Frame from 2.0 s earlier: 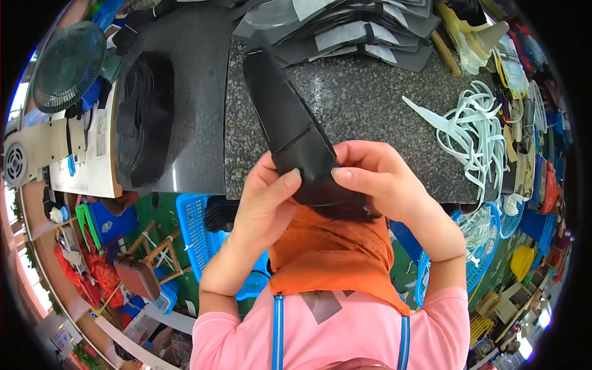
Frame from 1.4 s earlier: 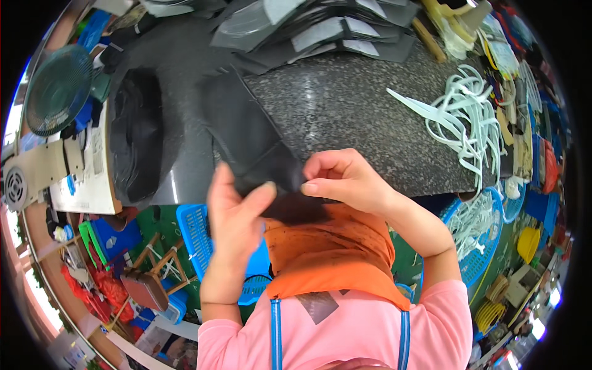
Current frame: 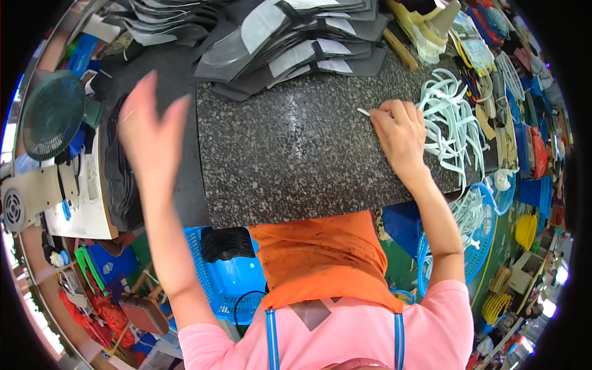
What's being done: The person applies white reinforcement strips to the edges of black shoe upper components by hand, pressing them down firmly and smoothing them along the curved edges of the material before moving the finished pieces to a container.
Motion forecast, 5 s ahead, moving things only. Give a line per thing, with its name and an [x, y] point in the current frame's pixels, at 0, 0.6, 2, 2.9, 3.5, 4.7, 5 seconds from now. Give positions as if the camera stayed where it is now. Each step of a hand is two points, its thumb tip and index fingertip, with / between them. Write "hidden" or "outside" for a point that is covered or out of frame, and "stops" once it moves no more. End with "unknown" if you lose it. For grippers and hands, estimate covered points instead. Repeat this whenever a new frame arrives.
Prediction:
black shoe upper piece: [264, 23] [297, 154] [275, 176] stops
white reinforcement strip: [393, 120] [449, 130] [318, 171] [258, 202] [264, 196] [279, 187] [247, 198]
left hand: [170, 102]/[144, 76] [290, 201]/[303, 165] [269, 200]/[265, 176] [233, 214]/[230, 212] [263, 233]/[251, 206] [291, 224]/[286, 200] [286, 221]/[285, 206]
right hand: [372, 118]/[373, 107] [452, 112]/[450, 102] [301, 193]/[302, 183] [283, 204]/[297, 195] [295, 191]/[309, 186] [341, 162]/[364, 150] [275, 179]/[259, 136]

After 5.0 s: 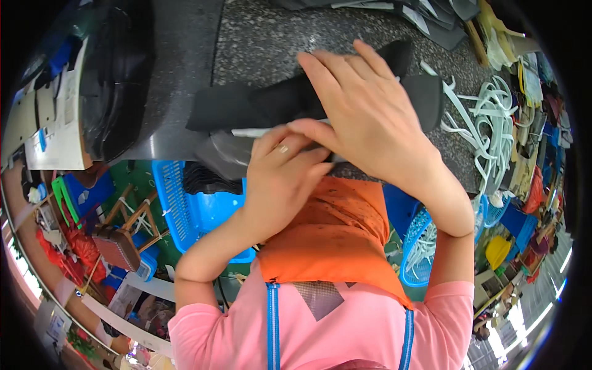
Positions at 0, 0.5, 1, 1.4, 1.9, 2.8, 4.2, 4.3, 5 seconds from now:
black shoe upper piece: [305, 116] [294, 156] [305, 153] [333, 146] [332, 138] [337, 143] [134, 41] [142, 68] [142, 68]
white reinforcement strip: [273, 131] [393, 119] [396, 118] [386, 115] hidden hidden hidden hidden hidden
white reinforcement strip: hidden hidden hidden hidden hidden hidden [429, 77] [442, 79] [407, 132]
left hand: [307, 169]/[312, 151] [249, 174]/[242, 152] [205, 185]/[210, 144] [317, 167]/[322, 139] [330, 170]/[351, 148] [316, 163]/[314, 153] [149, 42]/[104, 13] [213, 4]/outside [411, 158]/[418, 117]
right hand: [312, 116]/[312, 57] [320, 185]/[301, 167] [316, 184]/[308, 167] [389, 166]/[382, 134] [385, 143]/[390, 122] [370, 158]/[379, 120] [428, 80]/[437, 68] [440, 73]/[447, 70] [425, 121]/[429, 107]

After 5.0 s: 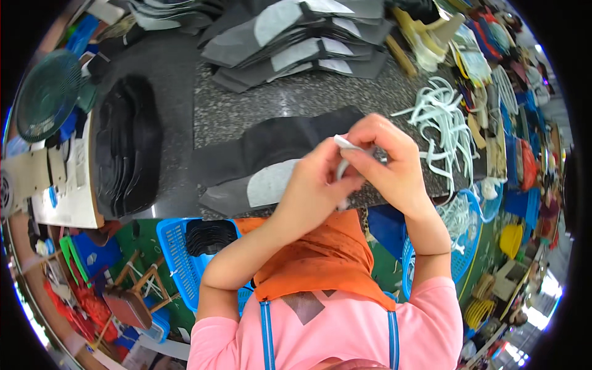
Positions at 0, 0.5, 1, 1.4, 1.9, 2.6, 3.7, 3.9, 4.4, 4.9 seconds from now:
black shoe upper piece: [287, 162] [287, 162] [287, 162] [287, 162] [287, 162] [287, 162] [288, 194] [298, 183] [303, 176] [305, 171]
white reinforcement strip: [344, 165] [351, 171] [274, 186] [272, 186] [295, 177] [299, 174] [355, 152] [337, 151] hidden hidden
left hand: [356, 185]/[354, 150] [349, 205]/[339, 185] [236, 189]/[233, 188] [250, 215]/[244, 190] [306, 217]/[302, 185] [299, 212]/[297, 193] [223, 228]/[209, 187] [295, 207]/[285, 170] [302, 197]/[312, 177] [315, 197]/[322, 179]
right hand: [353, 152]/[354, 139] [340, 172]/[335, 162] [296, 184]/[306, 179] [295, 185]/[309, 181] [327, 167]/[334, 164] [331, 152]/[333, 119] [296, 216]/[290, 205] [321, 220]/[308, 198] [348, 179]/[344, 150] [361, 157]/[359, 141]

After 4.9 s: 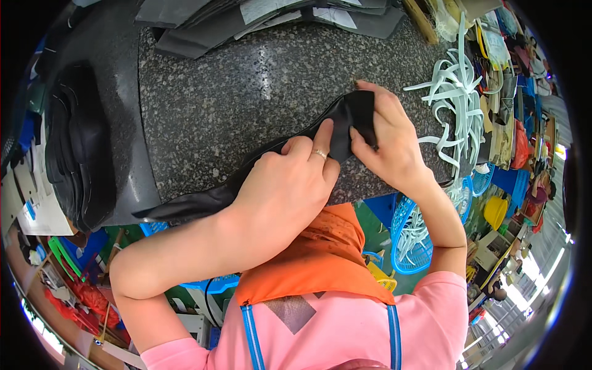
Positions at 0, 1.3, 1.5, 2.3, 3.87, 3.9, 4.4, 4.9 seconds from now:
black shoe upper piece: [287, 153] [276, 158] [280, 156] [293, 160] [91, 154] stops
black shoe upper piece: hidden hidden hidden hidden outside outside [279, 153] [279, 153]
white reinforcement strip: hidden hidden hidden hidden [446, 123] [440, 139] [267, 207] [263, 184]
left hand: [301, 183]/[310, 161] [273, 201]/[278, 181] [270, 203]/[281, 182] [262, 200]/[282, 181] outside [269, 20]/outside [235, 217]/[233, 214] [236, 208]/[223, 184]
right hand: [359, 131]/[357, 111] [297, 173]/[296, 165] [305, 187]/[303, 178] [320, 188]/[311, 180] [452, 97]/[444, 80] [452, 105]/[442, 89] [300, 212]/[304, 201] [299, 187]/[311, 180]

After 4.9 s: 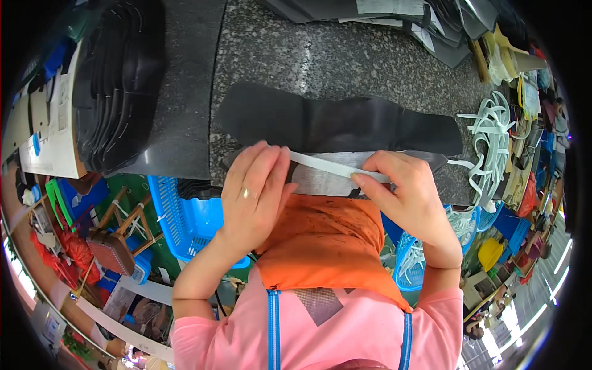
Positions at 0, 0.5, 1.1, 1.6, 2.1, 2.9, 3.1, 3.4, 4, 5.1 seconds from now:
black shoe upper piece: [338, 143] [338, 143] [338, 143] [330, 136] [322, 171] [350, 168] [347, 159] [345, 166] [348, 155] [344, 161]
white reinforcement strip: [324, 166] [344, 153] [351, 150] [311, 153] [391, 158] [386, 153] [404, 139] hidden hidden hidden
left hand: [282, 184]/[285, 154] [337, 200]/[350, 168] [342, 197]/[353, 167] [294, 185]/[296, 168] [265, 186]/[271, 168] [333, 195]/[344, 165] [361, 176]/[373, 154] [347, 197]/[362, 180] [355, 189]/[369, 174] [324, 203]/[343, 182]
right hand: [359, 176]/[369, 173] [395, 164]/[402, 161] [406, 152]/[428, 149] [331, 135]/[339, 87] [322, 200]/[321, 193] [402, 188]/[396, 160] [401, 179]/[396, 151] [405, 170]/[413, 152] [419, 163]/[430, 136] [366, 198]/[367, 190]

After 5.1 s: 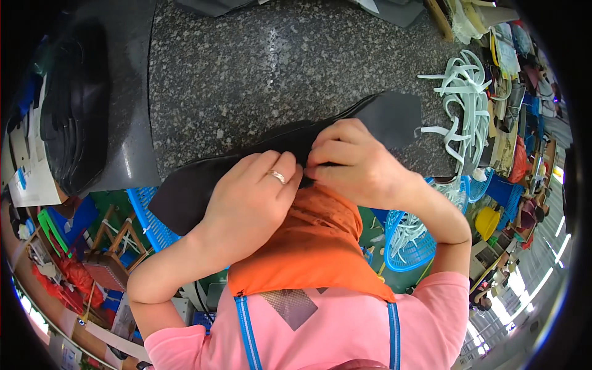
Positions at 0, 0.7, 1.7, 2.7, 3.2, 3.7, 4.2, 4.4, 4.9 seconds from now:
black shoe upper piece: [296, 148] [243, 160] [91, 106] stops
black shoe upper piece: hidden hidden [320, 40] [288, 120] [288, 120] [288, 120] [288, 120] [288, 120] [282, 121]
white reinforcement strip: hidden hidden [484, 142] [324, 118] [277, 144] [287, 135] [308, 132] [315, 128] [282, 137]
left hand: [278, 195]/[294, 170] [241, 223]/[126, 128] [290, 105]/[338, 38] [247, 147]/[247, 144] [223, 150]/[218, 148] [250, 179]/[254, 146] [322, 178]/[328, 131] [319, 175]/[329, 128] [271, 176]/[271, 157]
right hand: [323, 184]/[323, 175] [295, 216]/[311, 190] [503, 146]/[503, 139] [470, 105]/[475, 83] [314, 151]/[330, 145] [325, 125]/[342, 124] [380, 125]/[383, 121] [373, 118]/[390, 117] [296, 118]/[291, 68]

